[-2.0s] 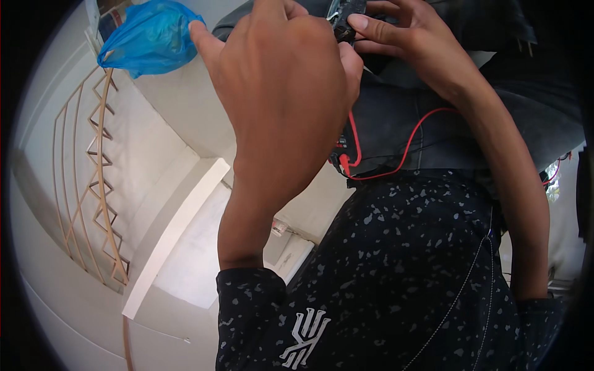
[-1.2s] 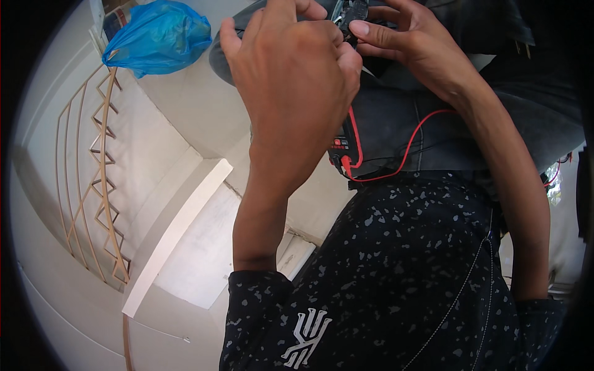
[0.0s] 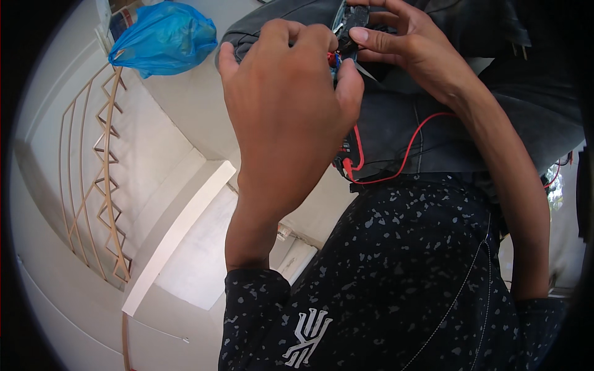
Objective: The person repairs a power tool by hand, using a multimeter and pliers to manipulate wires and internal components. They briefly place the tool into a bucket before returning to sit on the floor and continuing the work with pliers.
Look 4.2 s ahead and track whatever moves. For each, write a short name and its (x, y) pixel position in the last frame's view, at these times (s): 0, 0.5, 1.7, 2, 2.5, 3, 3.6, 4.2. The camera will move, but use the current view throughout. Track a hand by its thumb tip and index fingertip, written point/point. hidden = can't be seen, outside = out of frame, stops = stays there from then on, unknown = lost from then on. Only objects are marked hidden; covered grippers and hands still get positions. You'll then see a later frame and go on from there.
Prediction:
left hand: (343, 68)/(327, 50) (345, 69)/(326, 48) (345, 56)/(336, 51) (347, 51)/(342, 48) (341, 62)/(331, 57) (351, 58)/(346, 55) (339, 60)/(326, 52) (347, 57)/(338, 56)

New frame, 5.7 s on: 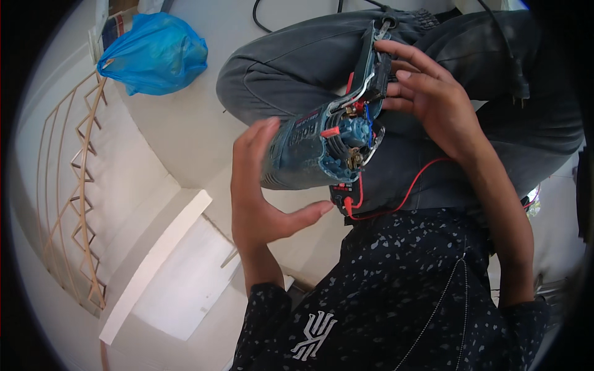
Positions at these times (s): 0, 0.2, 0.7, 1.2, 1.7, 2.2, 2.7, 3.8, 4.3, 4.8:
blue-green corded power drill: (316, 147) (321, 144) (328, 132) (306, 126) (305, 116) (301, 119) (314, 117) (206, 142) (52, 251) (35, 138)
red and black multimeter with leads: (345, 195) (345, 195) (345, 195) (336, 168) (457, 363) hidden (557, 156) stops
left hand: (325, 197)/(283, 124) (329, 182)/(284, 133) (324, 163)/(296, 116) (318, 155)/(277, 109) (315, 157)/(281, 110) (310, 152)/(274, 106) (320, 153)/(281, 110) (249, 165)/(183, 126) (91, 273)/(48, 227) (50, 143)/(35, 126)
right hand: (403, 72)/(377, 47) (428, 95)/(427, 50) (384, 193)/(401, 173) (344, 184)/(349, 135) (484, 300)/(519, 158) unknown

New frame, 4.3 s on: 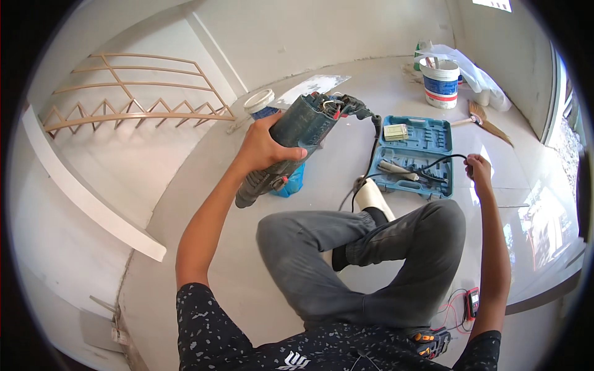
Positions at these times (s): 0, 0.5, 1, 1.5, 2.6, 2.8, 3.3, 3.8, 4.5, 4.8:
blue-green corded power drill: (299, 130) (317, 121) (321, 121) (336, 151) (331, 167) (331, 176) (361, 229) stops
left hand: (303, 154)/(295, 127) (322, 136)/(312, 116) (327, 136)/(316, 118) (343, 161)/(331, 147) (340, 172)/(336, 171) (335, 172)/(331, 178) (324, 196)/(331, 190) (332, 212)/(339, 210) stops
right hand: (468, 159)/(466, 158) (456, 152)/(455, 147) (445, 211)/(443, 209) (429, 286)/(434, 280) (316, 202)/(343, 178) (332, 206)/(350, 181) (365, 238)/(369, 229) (368, 246)/(369, 239) (373, 241)/(378, 234) (371, 238)/(378, 235)

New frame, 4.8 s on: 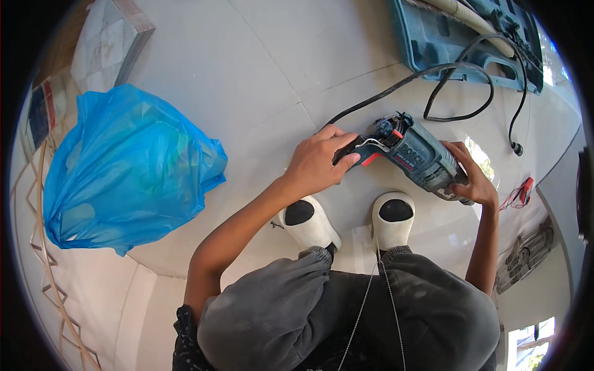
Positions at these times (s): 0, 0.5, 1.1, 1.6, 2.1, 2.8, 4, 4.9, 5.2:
yellow-handled needle-nose pliers: hidden hidden hidden hidden hidden hidden hidden (394, 357) outside
left hand: (356, 158)/(355, 135) (330, 209)/(340, 151) (327, 360)/(341, 336) (355, 358)/(362, 337) (369, 345)/(371, 337) (381, 342)/(383, 338) (369, 339)/(371, 335) (391, 353)/(394, 344) (370, 360)/(371, 345)
right hand: (455, 193)/(442, 144) (474, 242)/(482, 221) outside/(371, 366) (298, 355)/(298, 348) (334, 357)/(333, 352) (373, 325)/(376, 323) (365, 301)/(366, 299) (391, 357)/(392, 350) outside/(392, 369)

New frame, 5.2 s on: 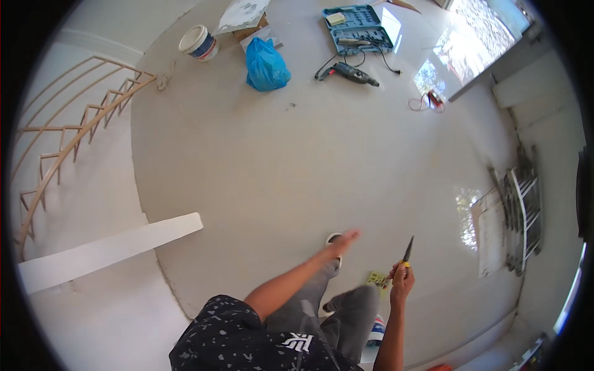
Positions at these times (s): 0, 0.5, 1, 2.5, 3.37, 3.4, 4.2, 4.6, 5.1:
yellow-handled needle-nose pliers: (406, 262) (407, 156) (367, 52) (374, 70) stops
left hand: (357, 233)/(358, 230) (290, 130)/(291, 134) (317, 74)/(317, 80) (341, 79)/(342, 84) (357, 75)/(351, 68) (357, 74)/(350, 68) (349, 73)/(350, 71) (331, 75)/(351, 77) (334, 75)/(348, 76)
right hand: (403, 264)/(395, 266) (405, 168)/(413, 162) (372, 64)/(374, 60) (367, 83)/(365, 79) (370, 87)/(364, 77) (370, 87)/(364, 77) (389, 84)/(385, 78) stops

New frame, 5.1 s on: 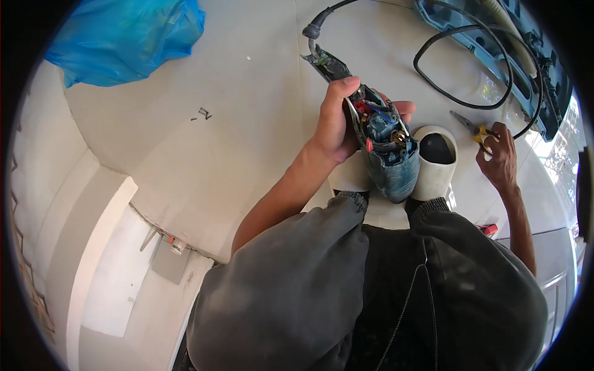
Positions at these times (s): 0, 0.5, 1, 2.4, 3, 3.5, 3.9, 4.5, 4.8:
blue-green corded power drill: (382, 134) (387, 141) (383, 152) (379, 158) (383, 159) stops
yellow-handled needle-nose pliers: (479, 133) (463, 128) (442, 115) (436, 126) (438, 127) (440, 126) (440, 133) stops
left hand: (341, 71)/(391, 103) (353, 83)/(402, 117) (355, 90)/(395, 135) (362, 103)/(399, 135) (368, 94)/(400, 139) (371, 104)/(400, 144) (360, 103)/(399, 139) (362, 100)/(397, 138) (366, 99)/(401, 139)
right hand: (483, 151)/(487, 144) (479, 168)/(491, 158) (472, 154)/(474, 135) (460, 164)/(464, 147) (460, 169)/(467, 147) (458, 170)/(467, 146) (457, 172)/(469, 155) (457, 174)/(465, 158) (452, 179)/(463, 160)

